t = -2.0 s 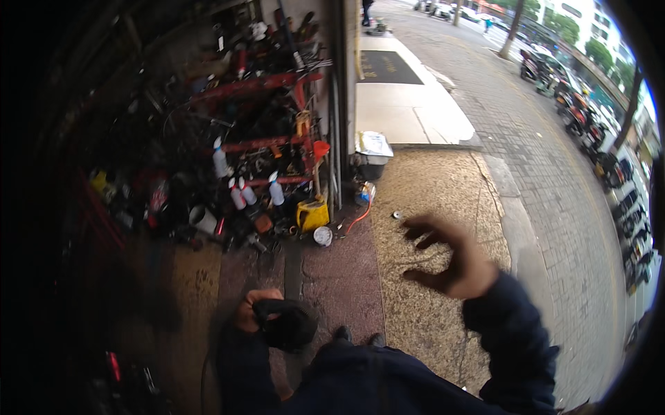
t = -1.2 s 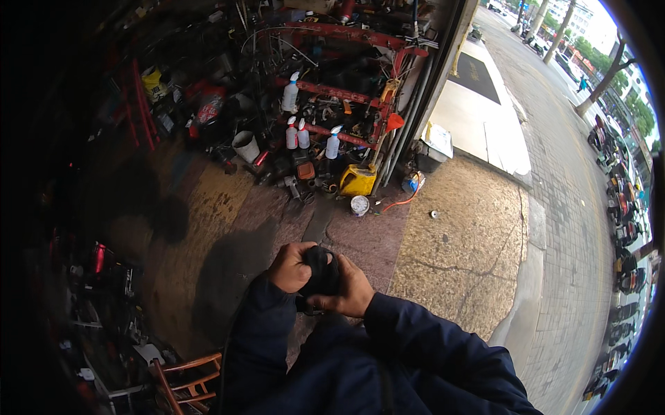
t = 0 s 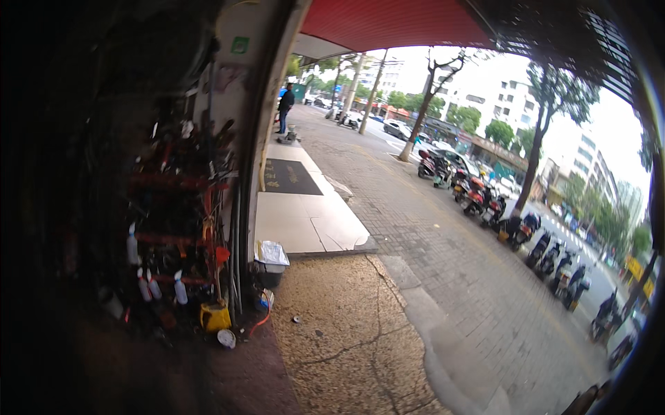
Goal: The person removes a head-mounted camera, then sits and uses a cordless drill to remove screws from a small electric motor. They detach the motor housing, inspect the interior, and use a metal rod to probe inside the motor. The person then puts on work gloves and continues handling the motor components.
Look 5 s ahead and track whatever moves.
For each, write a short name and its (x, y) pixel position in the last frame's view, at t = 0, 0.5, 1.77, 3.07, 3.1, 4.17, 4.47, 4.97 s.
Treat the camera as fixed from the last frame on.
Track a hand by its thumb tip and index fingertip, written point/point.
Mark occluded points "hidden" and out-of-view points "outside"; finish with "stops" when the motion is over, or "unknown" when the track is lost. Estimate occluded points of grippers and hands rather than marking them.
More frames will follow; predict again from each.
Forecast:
left hand: (228, 385)/(230, 387) (265, 377)/(265, 377) (258, 397)/(257, 395) outside outside outside outside (227, 408)/(227, 399)
right hand: (339, 399)/(340, 393) (329, 408)/(329, 402) outside/(321, 413) outside outside outside outside outside

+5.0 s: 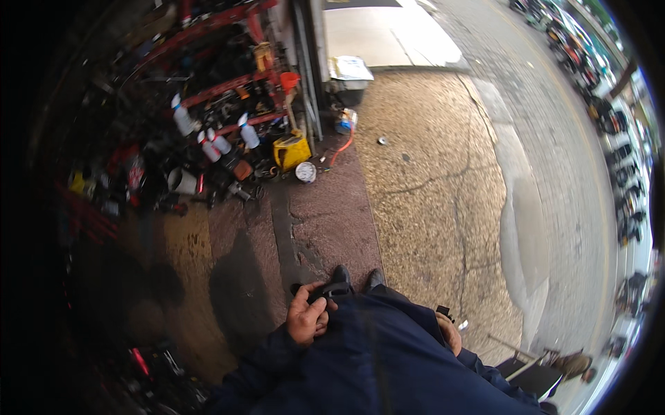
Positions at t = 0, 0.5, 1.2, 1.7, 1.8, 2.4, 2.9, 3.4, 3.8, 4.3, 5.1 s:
left hand: (321, 300)/(321, 284) (332, 304)/(337, 294) (348, 319)/(348, 300) (389, 323)/(384, 312) (390, 323)/(383, 309) (400, 329)/(398, 318) (391, 329)/(392, 309) (392, 321)/(386, 304) (392, 313)/(385, 302) (376, 295)/(370, 298) (371, 296)/(374, 290)
right hand: (426, 340)/(430, 320) (439, 336)/(439, 316) (396, 312)/(388, 298) (406, 321)/(401, 289) (409, 322)/(403, 289) (410, 316)/(406, 299) (422, 308)/(418, 300) (417, 304)/(414, 294) (413, 292)/(420, 283) (382, 303)/(388, 289) (379, 290)/(390, 279)

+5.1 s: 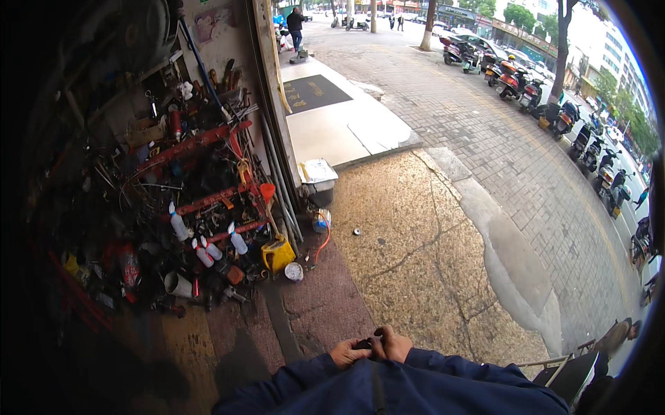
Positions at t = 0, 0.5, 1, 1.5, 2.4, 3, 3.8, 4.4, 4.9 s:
small silver and blue electric motor with orange cable: (321, 220) (321, 220) (321, 220) (321, 220) (321, 220) (321, 220) (327, 217) (352, 268) (380, 327)
left hand: (369, 350)/(371, 346) (359, 358)/(362, 350) (326, 359)/(329, 354) (328, 287)/(324, 288) (324, 244)/(322, 245) (328, 227)/(326, 229) (321, 216)/(321, 218) (344, 249)/(338, 251) (386, 316)/(381, 316)
right hand: (372, 341)/(380, 332) (367, 356)/(365, 341) (405, 346)/(391, 338) (396, 262)/(393, 260) (372, 266)/(377, 270) (363, 259)/(364, 265) (366, 252)/(365, 258) (359, 330)/(355, 333) outside

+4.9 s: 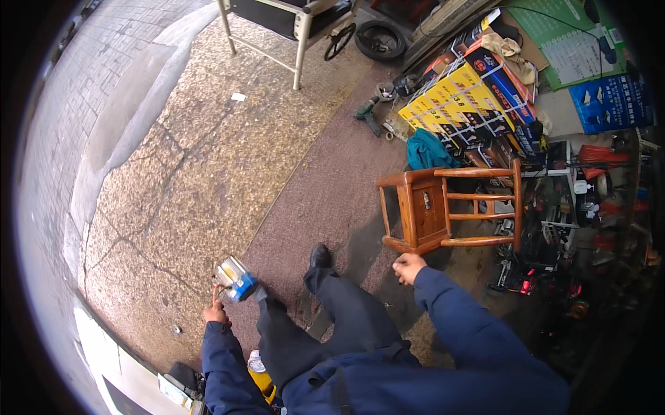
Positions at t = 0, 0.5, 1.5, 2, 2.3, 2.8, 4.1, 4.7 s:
small silver and blue electric motor with orange cable: (236, 280) (285, 189) (300, 176) (300, 179) (300, 177) (300, 174) (305, 184) (305, 184)
teal and black cordless drill: (367, 113) (367, 113) (365, 112) (365, 113) (368, 115) (369, 116) (333, 155) (325, 160)
left hand: (217, 301)/(221, 306) (267, 214)/(269, 217) (307, 198)/(308, 204) (309, 217)/(307, 219) (317, 211)/(313, 213) (318, 205)/(309, 209) (295, 201)/(287, 205) (297, 198)/(289, 202)
right hand: (394, 265)/(395, 266) (422, 189)/(424, 192) (361, 132)/(363, 128) (378, 133)/(379, 124) (370, 128)/(377, 116) (373, 124)/(376, 113) (342, 166)/(339, 158) (333, 169)/(330, 164)

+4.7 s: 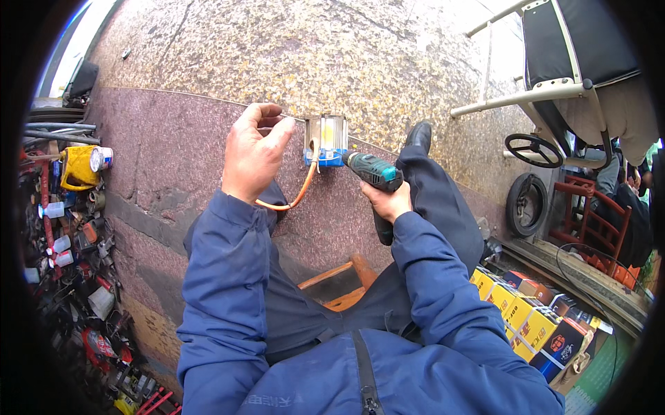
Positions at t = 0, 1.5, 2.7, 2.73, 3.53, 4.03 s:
small silver and blue electric motor with orange cable: (326, 140) (326, 140) (351, 141) (351, 141) (342, 143) (297, 140)
teal and black cordless drill: (375, 172) (375, 157) (466, 186) (465, 184) (454, 177) (427, 176)
left hand: (290, 121)/(281, 112) (299, 123)/(288, 114) (362, 165)/(357, 165) (365, 170)/(360, 170) (290, 152)/(297, 139) (240, 149)/(236, 135)
right hand: (365, 187)/(372, 180) (366, 178)/(369, 160) (455, 198)/(448, 189) (454, 196)/(448, 188) (439, 187)/(430, 178) (411, 189)/(406, 170)

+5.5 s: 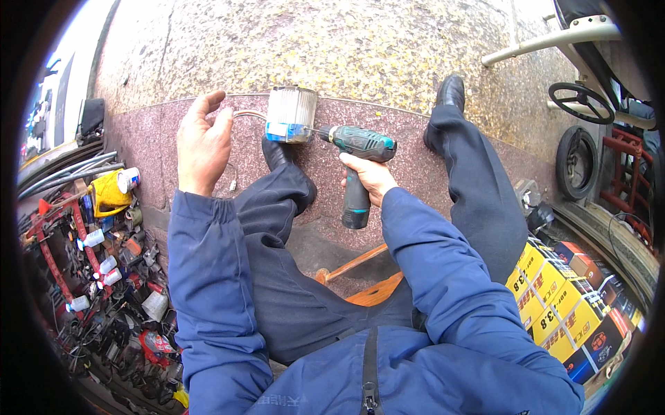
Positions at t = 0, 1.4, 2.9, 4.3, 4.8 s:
teal and black cordless drill: (361, 145) (374, 141) (473, 142) (435, 137) (436, 138)
left hand: (226, 110)/(222, 94) (236, 106)/(230, 93) (222, 95)/(216, 91) (234, 129)/(232, 133) (242, 111)/(240, 114)
right hand: (342, 158)/(344, 160) (356, 158)/(359, 158) (458, 163)/(454, 145) (424, 162)/(425, 147) (422, 164)/(422, 147)

